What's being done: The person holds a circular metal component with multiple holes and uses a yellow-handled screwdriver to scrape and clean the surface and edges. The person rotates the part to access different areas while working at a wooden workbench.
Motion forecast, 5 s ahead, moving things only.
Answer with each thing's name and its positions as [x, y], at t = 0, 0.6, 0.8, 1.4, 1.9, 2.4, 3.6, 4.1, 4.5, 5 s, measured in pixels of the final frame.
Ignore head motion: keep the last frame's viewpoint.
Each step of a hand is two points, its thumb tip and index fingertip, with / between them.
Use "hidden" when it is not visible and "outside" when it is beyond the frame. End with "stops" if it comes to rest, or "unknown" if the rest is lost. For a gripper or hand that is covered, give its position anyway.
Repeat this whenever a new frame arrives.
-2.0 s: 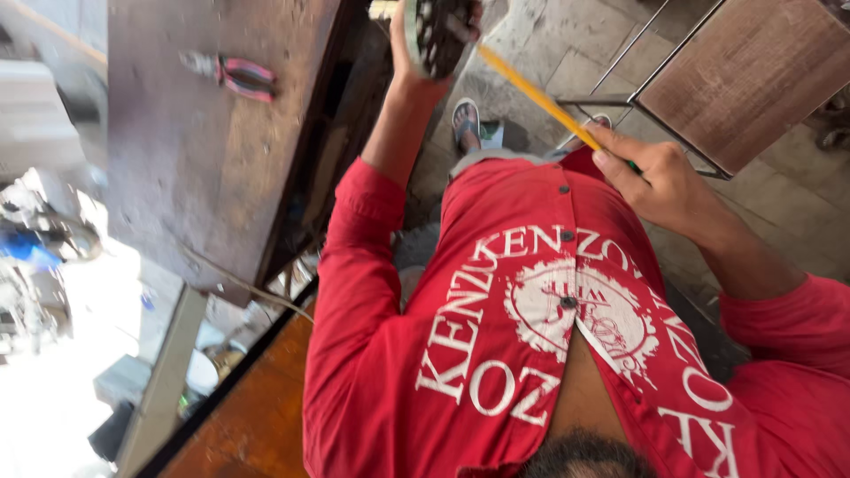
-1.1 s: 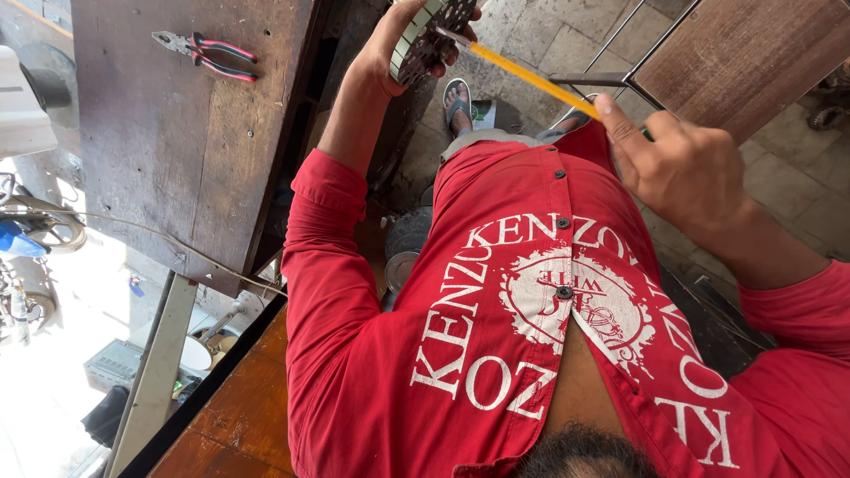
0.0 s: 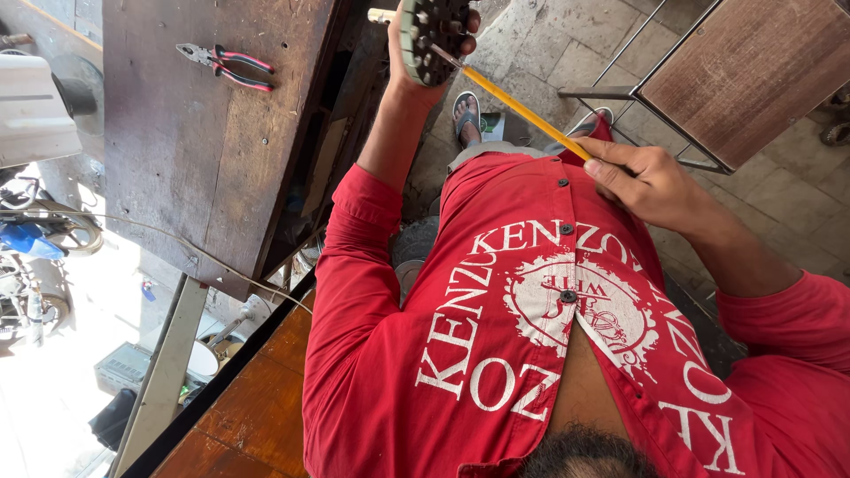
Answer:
perforated metal stator disc with shaft: [433, 35] [438, 41] [444, 39] [464, 41] [463, 32] [471, 30] [432, 53] [406, 57] [421, 68] [433, 56]
long yellow screwdriver: [534, 118] [545, 119] [556, 126] [558, 111] [571, 104] [567, 99] [571, 90] [560, 104] [551, 108] [622, 81]
left hand: outside [425, 0]/[465, 5] [424, 11]/[449, 10] [429, 7]/[438, 10] [468, 19]/outside [473, 14]/outside [409, 12]/outside [414, 25]/outside [397, 38]/[455, 3] [415, 14]/[472, 7]
right hand: [591, 166]/[573, 142] [600, 166]/[592, 139] [617, 166]/[596, 146] [606, 152]/[599, 122] [614, 160]/[612, 129] [612, 154]/[608, 123] [611, 150]/[610, 120] [604, 164]/[604, 134] [604, 163]/[601, 130] [710, 116]/[680, 73]

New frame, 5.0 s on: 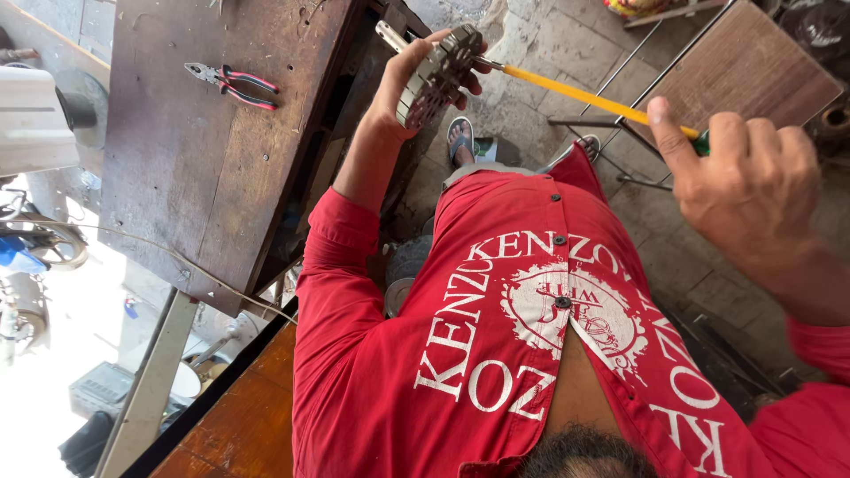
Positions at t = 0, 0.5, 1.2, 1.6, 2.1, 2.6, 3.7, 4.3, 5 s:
perforated metal stator disc with shaft: [440, 77] [443, 90] [447, 92] [434, 95] [448, 106] [477, 104] [474, 113] [468, 100] [477, 108]
long yellow screwdriver: [608, 105] [603, 110] [618, 114] [603, 129] [583, 132] [599, 109] [588, 131] [546, 139] [547, 146]
left hand: [426, 39]/[476, 37] [453, 71]/[477, 54] [448, 65]/[483, 68] [434, 60]/[484, 72] [449, 70]/[493, 73] [462, 89]/[500, 57] [462, 96]/[484, 63] [454, 85]/[475, 67] [476, 80]/[527, 79]
right hand: [685, 137]/[658, 100] [677, 140]/[661, 112] [702, 146]/[670, 112] [673, 166]/[656, 137] [633, 183]/[628, 151] [608, 173]/[602, 141] [616, 179]/[609, 152] [598, 179]/[590, 153] [597, 177]/[596, 153]

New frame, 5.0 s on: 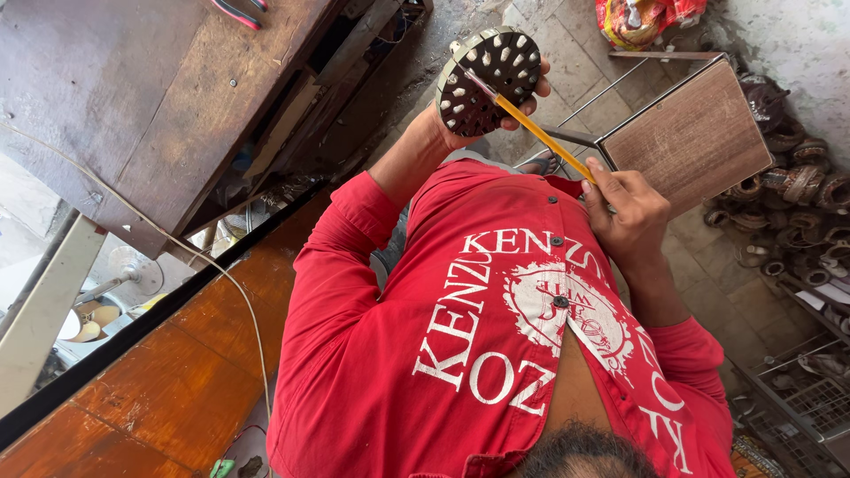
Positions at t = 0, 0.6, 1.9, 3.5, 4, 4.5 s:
perforated metal stator disc with shaft: [487, 81] [493, 84] [461, 65] hidden hidden outside
long yellow screwdriver: [546, 139] [564, 156] [590, 154] [412, 19] [419, 4] [413, 14]
left hand: [495, 50]/[546, 65] [496, 52]/[531, 56] [452, 44]/[443, 16] unknown
right hand: [585, 182]/[592, 159] [605, 198]/[613, 177] [633, 198]/[632, 183] [451, 56]/[441, 31] [466, 33]/[455, 11] [464, 77]/[452, 51]

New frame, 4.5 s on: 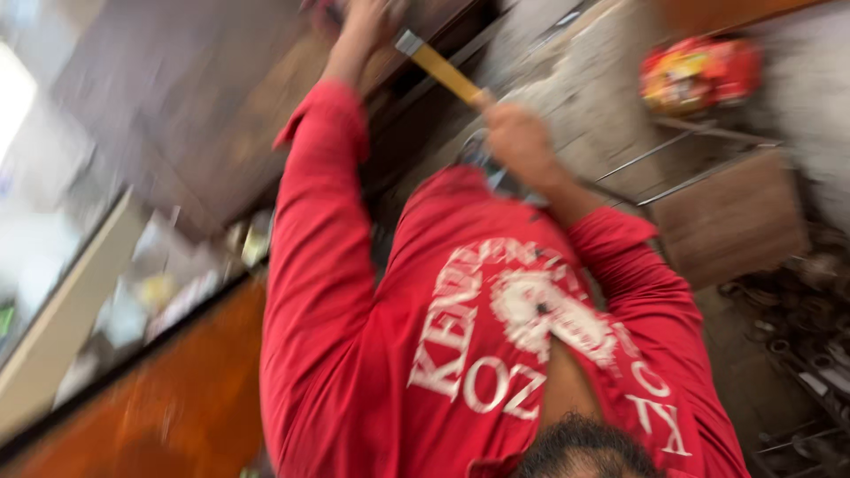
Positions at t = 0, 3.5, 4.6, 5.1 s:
perforated metal stator disc with shaft: [394, 11] hidden [396, 25] [382, 39]
long yellow screwdriver: [448, 74] [461, 122] [454, 94] [457, 95]
right hand: [485, 131]/[477, 109] [483, 153]/[478, 133] [488, 147]/[483, 112] [489, 142]/[481, 108]

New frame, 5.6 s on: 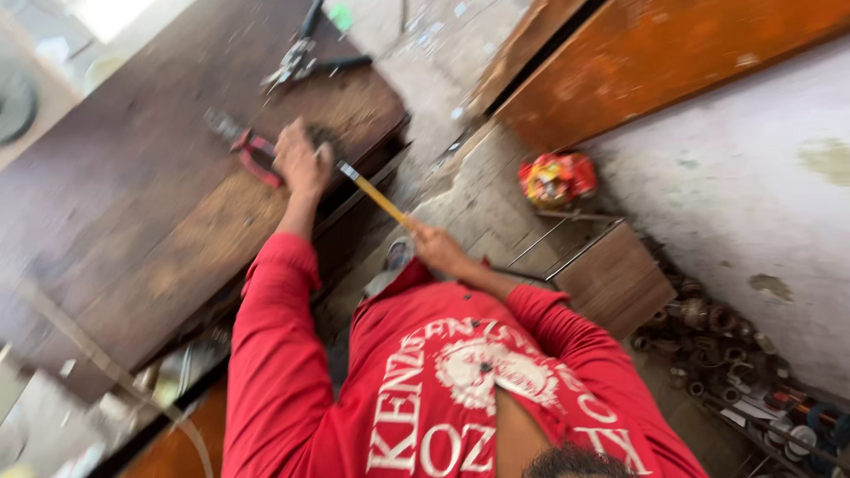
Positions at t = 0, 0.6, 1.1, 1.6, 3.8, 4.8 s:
perforated metal stator disc with shaft: [320, 146] [340, 144] [328, 155] [322, 153] hidden [348, 152]
long yellow screwdriver: [382, 202] [394, 200] [376, 203] [376, 197] [395, 202] [397, 212]
left hand: [326, 144]/[301, 117] [342, 148]/[325, 115] [329, 158]/[310, 127] [324, 154]/[302, 124] unknown

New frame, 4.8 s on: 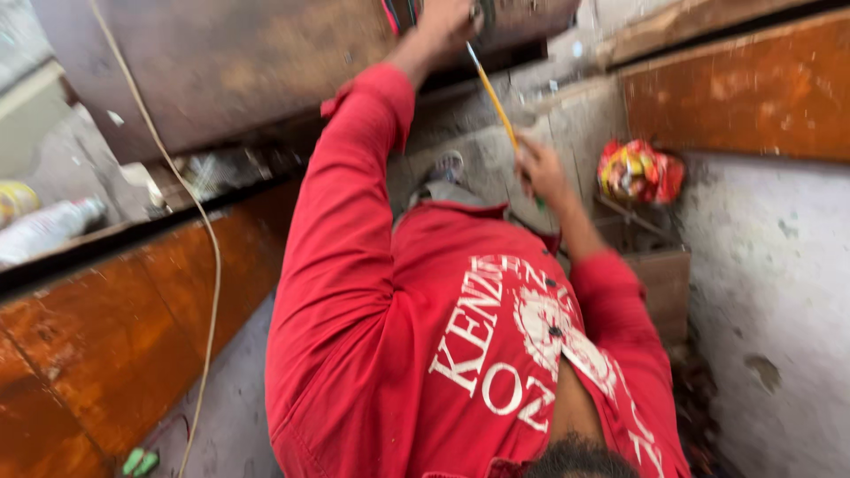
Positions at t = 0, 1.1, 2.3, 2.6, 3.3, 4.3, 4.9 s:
perforated metal stator disc with shaft: [481, 16] [587, 161] [562, 108] [555, 115] [605, 101] [587, 87] [574, 105]
long yellow screwdriver: [502, 114] [693, 246] [562, 242] [559, 257] [623, 260] [584, 217] [580, 220]
left hand: [478, 22]/[476, 1] [570, 94]/[635, 132] [512, 81]/[581, 59] [530, 64]/[590, 70] [552, 38]/[628, 33] [548, 11]/[654, 40] [589, 46]/[626, 41]
right hand: [519, 158]/[515, 136] [637, 277]/[641, 260] [585, 305]/[579, 274] [580, 304]/[567, 275] [620, 313]/[631, 279] [588, 280]/[598, 246] [584, 276]/[591, 240]

